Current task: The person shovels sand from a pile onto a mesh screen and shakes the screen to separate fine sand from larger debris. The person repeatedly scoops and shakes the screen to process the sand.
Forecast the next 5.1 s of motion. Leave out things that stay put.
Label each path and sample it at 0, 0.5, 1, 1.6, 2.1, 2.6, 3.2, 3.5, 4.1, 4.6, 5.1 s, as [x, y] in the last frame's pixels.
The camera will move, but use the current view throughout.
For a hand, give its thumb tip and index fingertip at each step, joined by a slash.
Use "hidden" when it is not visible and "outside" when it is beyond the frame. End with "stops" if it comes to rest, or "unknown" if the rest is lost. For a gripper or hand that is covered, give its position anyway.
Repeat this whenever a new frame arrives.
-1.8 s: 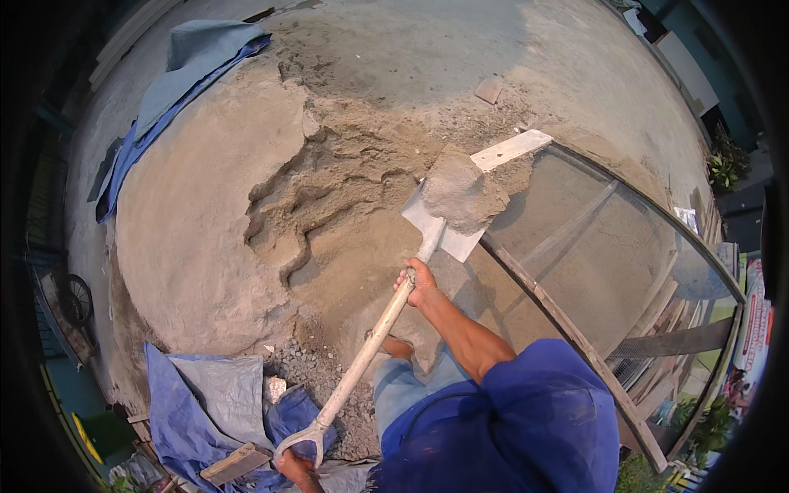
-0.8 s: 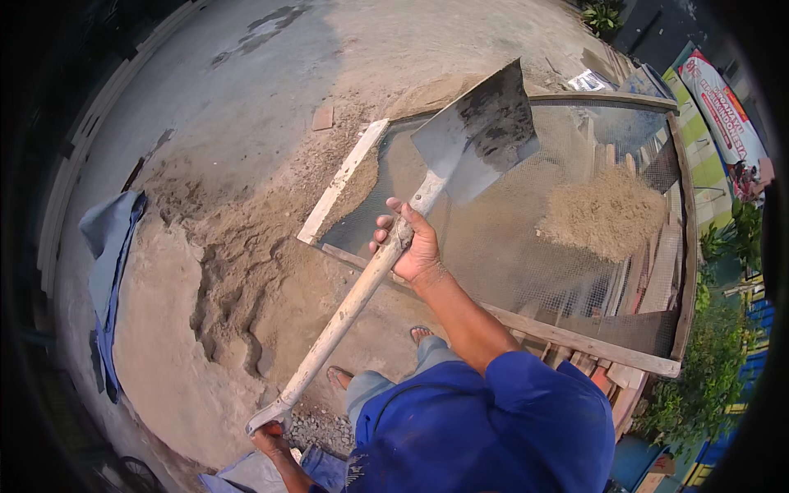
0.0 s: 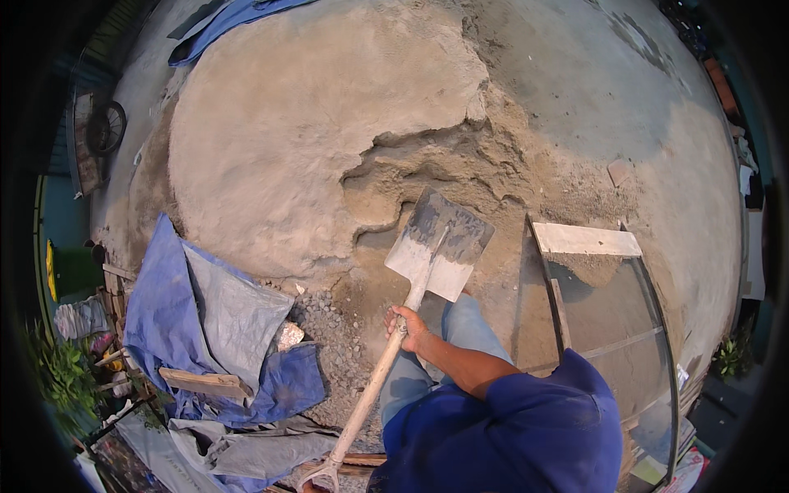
shovel with wooden D-grip handle: [394, 345] [427, 199] [433, 235] [522, 369] [601, 438] [489, 365] [437, 268] [398, 329] [441, 142] [444, 276] [488, 316]
left hand: [313, 469]/[314, 471] [351, 350]/[355, 352] [290, 363]/[294, 367] [324, 301]/[322, 300] [512, 374]/[508, 369] [297, 398]/[293, 391] [328, 420]/[326, 418] [344, 474]/[348, 470] [387, 291]/[389, 292] [300, 391]/[301, 392] [265, 316]/[266, 332]
right hand: [395, 307]/[396, 312] [430, 153]/[433, 161] [452, 190]/[453, 196] [572, 365]/[565, 368] [654, 460]/[655, 454] [570, 319]/[561, 329] [466, 184]/[466, 197] [395, 266]/[396, 274] [439, 97]/[442, 104] [478, 218]/[474, 225] [542, 297]/[534, 299]

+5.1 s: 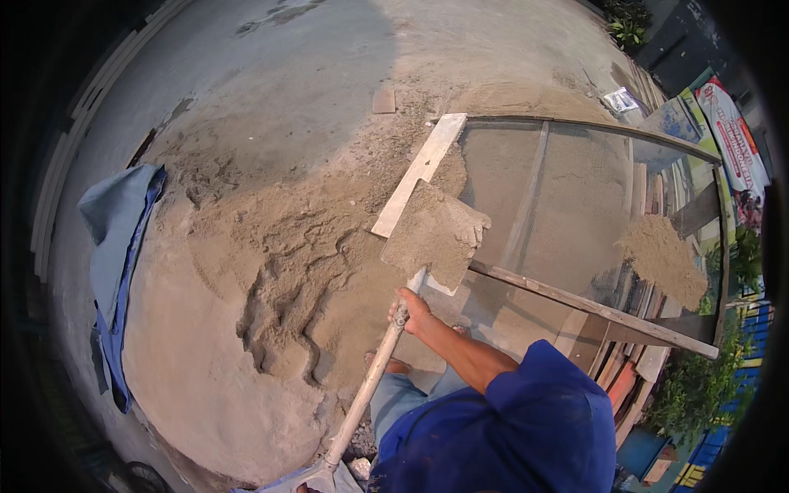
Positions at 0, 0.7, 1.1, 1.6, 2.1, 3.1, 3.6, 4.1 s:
shovel with wooden D-grip handle: [388, 345] [589, 217] [425, 360] [398, 434] [290, 344] [493, 308] [598, 186] hidden
left hand: [305, 484]/[315, 490] [348, 349]/[351, 339] outside outside [386, 441]/[388, 437] [338, 407]/[335, 406] [184, 429]/[178, 437] unknown
right hand: [397, 290]/[399, 294] [662, 183]/[652, 186] [420, 284]/[425, 292] [358, 412]/[365, 413] [252, 319]/[259, 318] [549, 233]/[545, 242] [694, 178]/[673, 173] [480, 356]/[464, 353]

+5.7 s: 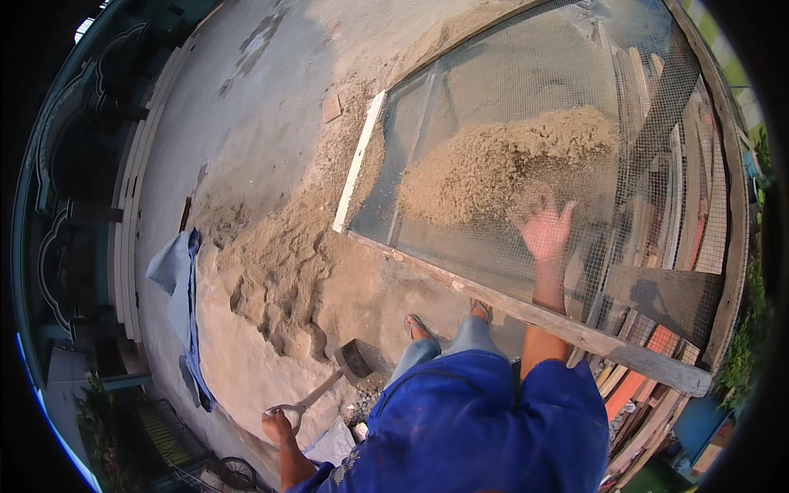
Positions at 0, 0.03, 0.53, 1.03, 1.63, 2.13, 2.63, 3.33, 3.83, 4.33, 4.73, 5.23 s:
shovel with wooden D-grip handle: [320, 389] [321, 388] [323, 390] [313, 375] [243, 298] [247, 268] [277, 292] [277, 288] [277, 289] [278, 292] [265, 283] [273, 302]
left hand: [279, 412]/[275, 411] [279, 411]/[275, 410] [284, 413]/[280, 411] [254, 399]/[250, 399] [191, 319]/[190, 322] [191, 289]/[189, 291] [177, 292]/[174, 298] [177, 290]/[176, 296] [176, 291]/[174, 299] [175, 302]/[172, 303] [179, 286]/[178, 286] [171, 300]/[170, 297]
right hand: [573, 200]/[539, 183] [567, 195]/[535, 182] [529, 186]/[492, 177] [523, 247]/[509, 248] [395, 297]/[408, 290] [361, 211]/[377, 202] [371, 153]/[384, 141] [378, 154]/[386, 139] [392, 153]/[395, 147] [360, 198]/[364, 193] [359, 272]/[363, 283] [393, 206]/[374, 203]

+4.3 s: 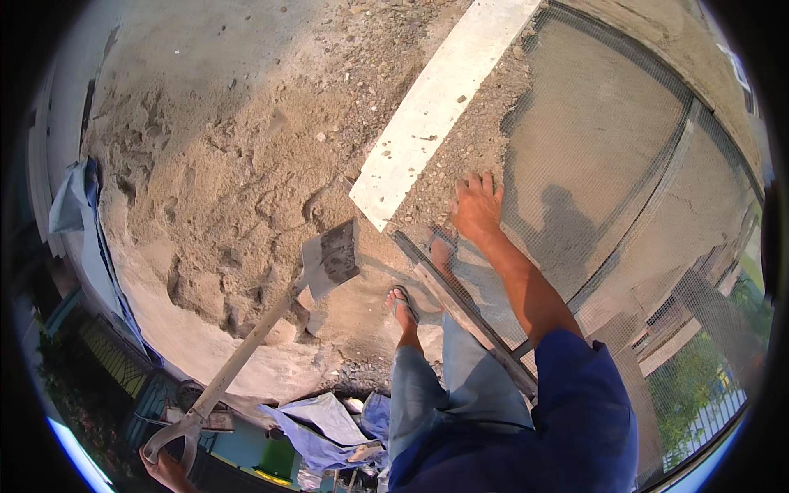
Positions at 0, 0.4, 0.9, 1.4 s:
shovel with wooden D-grip handle: [265, 327] [246, 328] [247, 317] [249, 326]
left hand: [152, 447]/[147, 443] [138, 425]/[137, 425] [135, 429]/[131, 428] [141, 426]/[138, 427]
right hand: [451, 201]/[457, 185] [410, 307]/[404, 307] [509, 245]/[476, 222] [463, 268]/[459, 265]

